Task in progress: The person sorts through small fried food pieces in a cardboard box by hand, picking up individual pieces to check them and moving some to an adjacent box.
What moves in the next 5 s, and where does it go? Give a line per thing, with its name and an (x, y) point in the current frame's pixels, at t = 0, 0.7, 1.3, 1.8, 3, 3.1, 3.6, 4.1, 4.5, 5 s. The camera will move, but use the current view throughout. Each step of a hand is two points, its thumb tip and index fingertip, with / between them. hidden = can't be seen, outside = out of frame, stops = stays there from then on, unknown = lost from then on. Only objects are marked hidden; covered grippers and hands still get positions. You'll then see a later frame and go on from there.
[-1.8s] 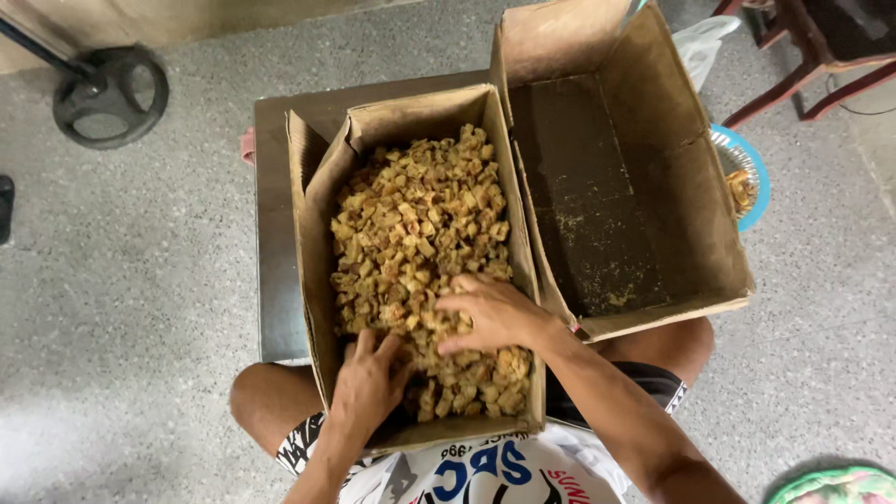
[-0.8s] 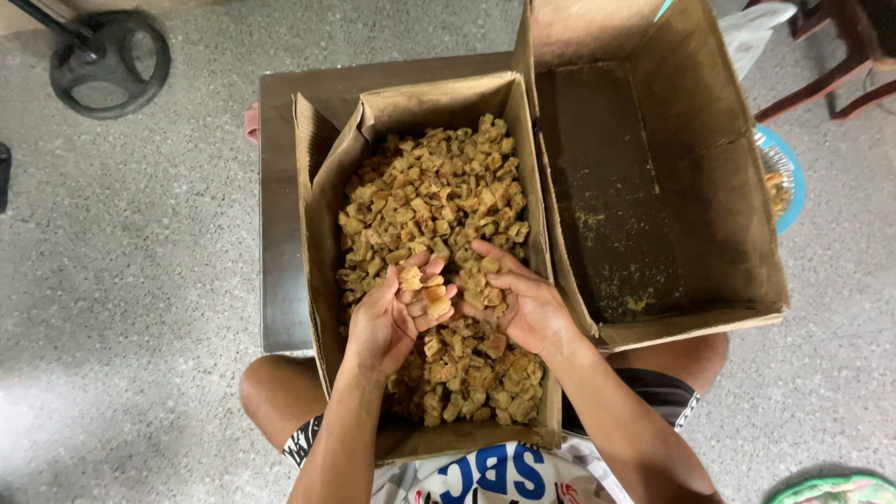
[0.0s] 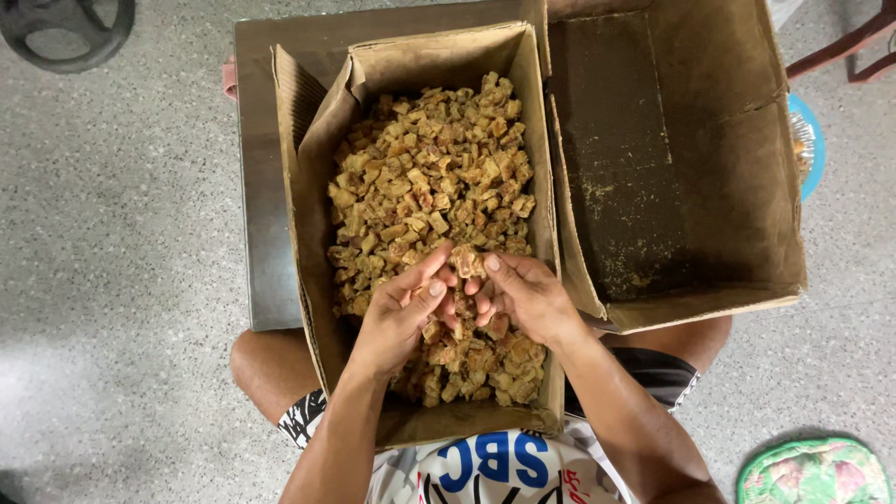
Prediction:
small handful of fried pieces: (463, 277) (455, 294) (454, 289) (460, 289) (461, 300) (463, 302) (458, 300) (466, 299) (456, 288) (455, 298)
left hand: (441, 285)/(448, 250) (461, 301)/(458, 285) (457, 296)/(451, 280) (445, 293)/(453, 275) (454, 288)/(466, 288) (454, 288)/(459, 287) (458, 294)/(464, 288) (455, 293)/(463, 295) (436, 281)/(451, 277) (389, 256)/(455, 262)
right hand: (494, 261)/(470, 267) (482, 299)/(464, 283) (484, 293)/(470, 280) (496, 300)/(480, 270) (480, 301)/(459, 297) (483, 296)/(461, 296) (471, 303)/(466, 288) (486, 296)/(468, 284) (507, 271)/(481, 262) (501, 269)/(486, 264)

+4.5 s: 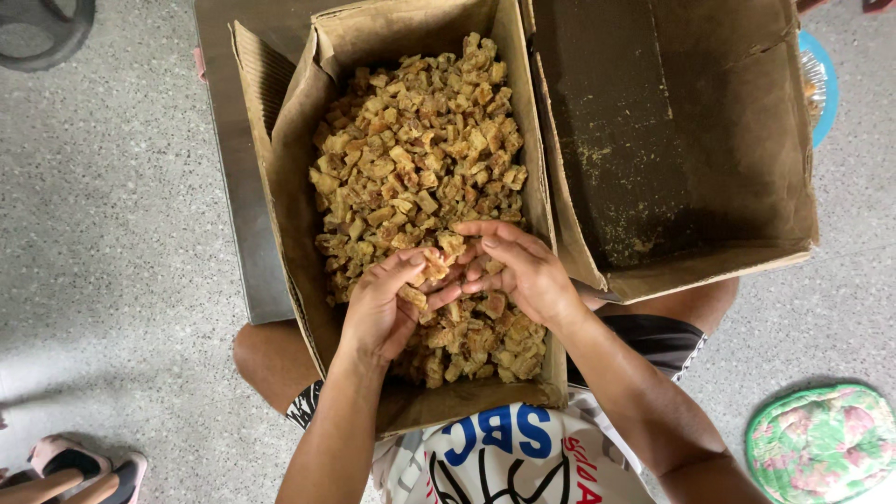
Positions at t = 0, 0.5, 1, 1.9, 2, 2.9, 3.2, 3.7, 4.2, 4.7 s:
small handful of fried pieces: (440, 262) (439, 272) (447, 269) (621, 151) (593, 147) stops
handful of stuck-together fried pieces: hidden hidden hidden hidden hidden (410, 292) (430, 280) (416, 289) (425, 292) (439, 300)
left hand: (416, 257)/(433, 251) (365, 234)/(436, 234) (353, 265)/(431, 219) (378, 248)/(379, 237) (393, 251)/(377, 229) (396, 292)/(382, 273) (380, 287)/(407, 278) (386, 292)/(404, 271) (410, 297)/(418, 275) (408, 293)/(425, 267)
right hand: (491, 240)/(464, 232) (485, 239)/(470, 234) (466, 231)/(443, 232) (613, 152)/(633, 104) (573, 182)/(592, 144) (416, 336)/(416, 272) (450, 263)/(432, 232) (452, 293)/(428, 257) (441, 300)/(428, 289) (456, 297)/(432, 272)

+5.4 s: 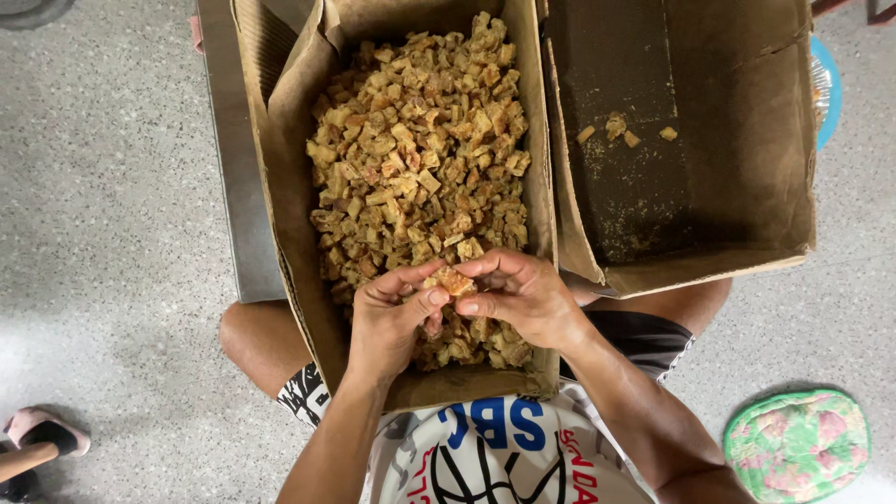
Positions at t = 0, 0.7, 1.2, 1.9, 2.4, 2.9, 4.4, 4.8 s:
handful of stuck-together fried pieces: (449, 284) (453, 256) (455, 277) (444, 293) (441, 286) (448, 309) (444, 295) (457, 295)
left hand: (441, 295)/(441, 268) (359, 258)/(433, 252) (448, 300)/(447, 268) (442, 301)/(442, 279) (418, 287)/(425, 268) (430, 302)/(441, 289) (421, 290)/(434, 280) (432, 302)/(438, 274)
right hand: (469, 307)/(458, 277) (503, 247)/(487, 228) (483, 284)/(470, 260) (463, 293)/(450, 289) (481, 289)/(456, 274) (466, 305)/(454, 303) (484, 280)/(460, 271) (476, 287)/(455, 283)

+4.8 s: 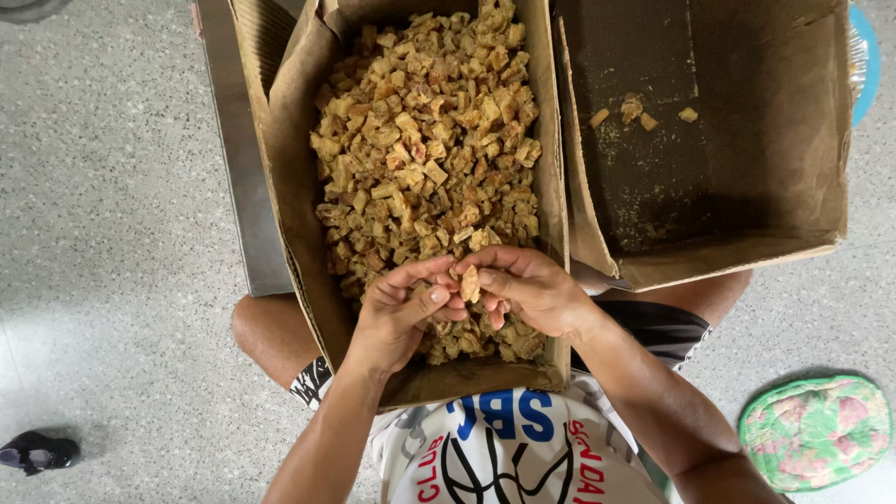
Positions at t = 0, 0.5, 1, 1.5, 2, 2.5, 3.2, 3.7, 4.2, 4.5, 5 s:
handful of stuck-together fried pieces: (466, 284) (448, 289) (457, 289) (456, 281) (461, 290) (460, 285) (474, 286) (470, 282) (483, 299) (472, 285) (463, 288)
left hand: (440, 292)/(446, 263) (443, 290)/(447, 277) (439, 291)/(448, 271) (438, 290)/(441, 285) (439, 287)/(452, 272) (463, 304)/(457, 271) (454, 305)/(458, 275) (436, 282)/(447, 280) (451, 295)/(460, 291) (436, 280)/(443, 285) (462, 318)/(457, 289)
right hand: (485, 276)/(464, 271) (475, 294)/(458, 288) (476, 286)/(463, 308) (475, 291)/(457, 280) (476, 283)/(460, 294) (467, 293)/(457, 282) (483, 284)/(459, 297) (491, 265)/(469, 300) (486, 278)/(473, 317) (494, 256)/(460, 282) (474, 298)/(467, 275)

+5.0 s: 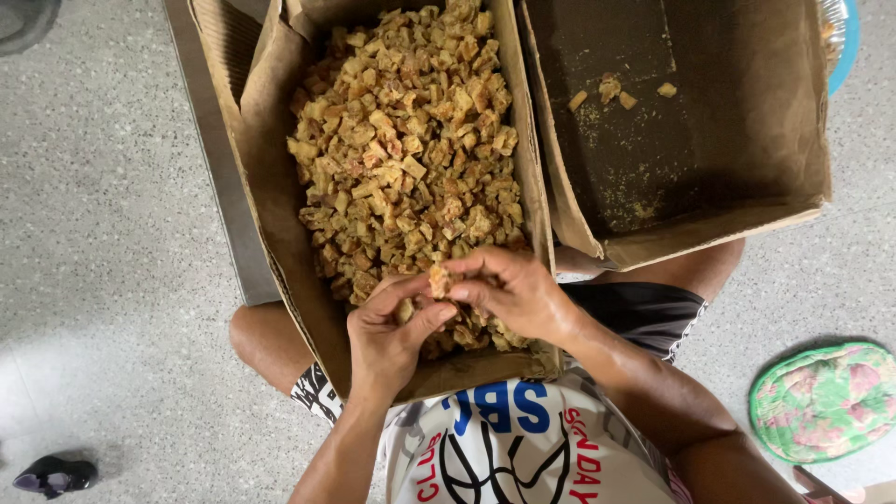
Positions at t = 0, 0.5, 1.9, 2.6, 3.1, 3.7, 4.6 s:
handful of stuck-together fried pieces: (438, 284) (446, 303) (632, 139) (662, 112) stops
large clump of fried pieces: hidden hidden hidden (461, 294) (442, 275) (446, 300) (460, 274)
left hand: (447, 313)/(440, 285) (442, 323)/(443, 314) (462, 344)/(456, 293) (453, 312)/(447, 267) (424, 293)/(420, 250) (465, 333)/(444, 274) (418, 303)/(433, 268)
right hand: (459, 292)/(451, 269) (450, 331)/(457, 295) (611, 171)/(645, 110) (471, 314)/(452, 258) (452, 316)/(436, 240) (468, 309)/(454, 275) (498, 269)/(467, 250)

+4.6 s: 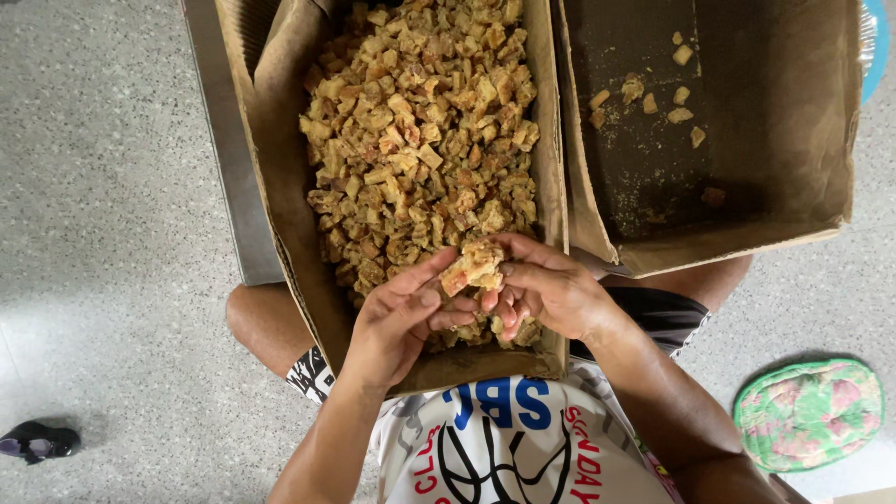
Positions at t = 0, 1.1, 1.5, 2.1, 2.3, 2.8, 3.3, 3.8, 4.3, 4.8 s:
large clump of fried pieces: (475, 266) (462, 293) (456, 299) (468, 294) (468, 299) (469, 294) (480, 300) (488, 310) (475, 317) (466, 303)
left hand: (432, 293)/(448, 258) (460, 317)/(449, 252) (465, 331)/(457, 253) (469, 328)/(452, 244) (469, 324)/(469, 265) (483, 322)/(478, 270) (484, 330)/(483, 265) (493, 347)/(499, 257) (445, 343)/(480, 266) (440, 330)/(458, 260)
right hand: (513, 264)/(482, 242) (486, 311)/(474, 283) (476, 334)/(469, 302) (498, 318)/(496, 271) (487, 309)/(479, 280) (498, 303)/(487, 286) (501, 335)/(489, 282) (489, 339)/(486, 289) (517, 320)/(493, 295) (534, 281)/(512, 270)

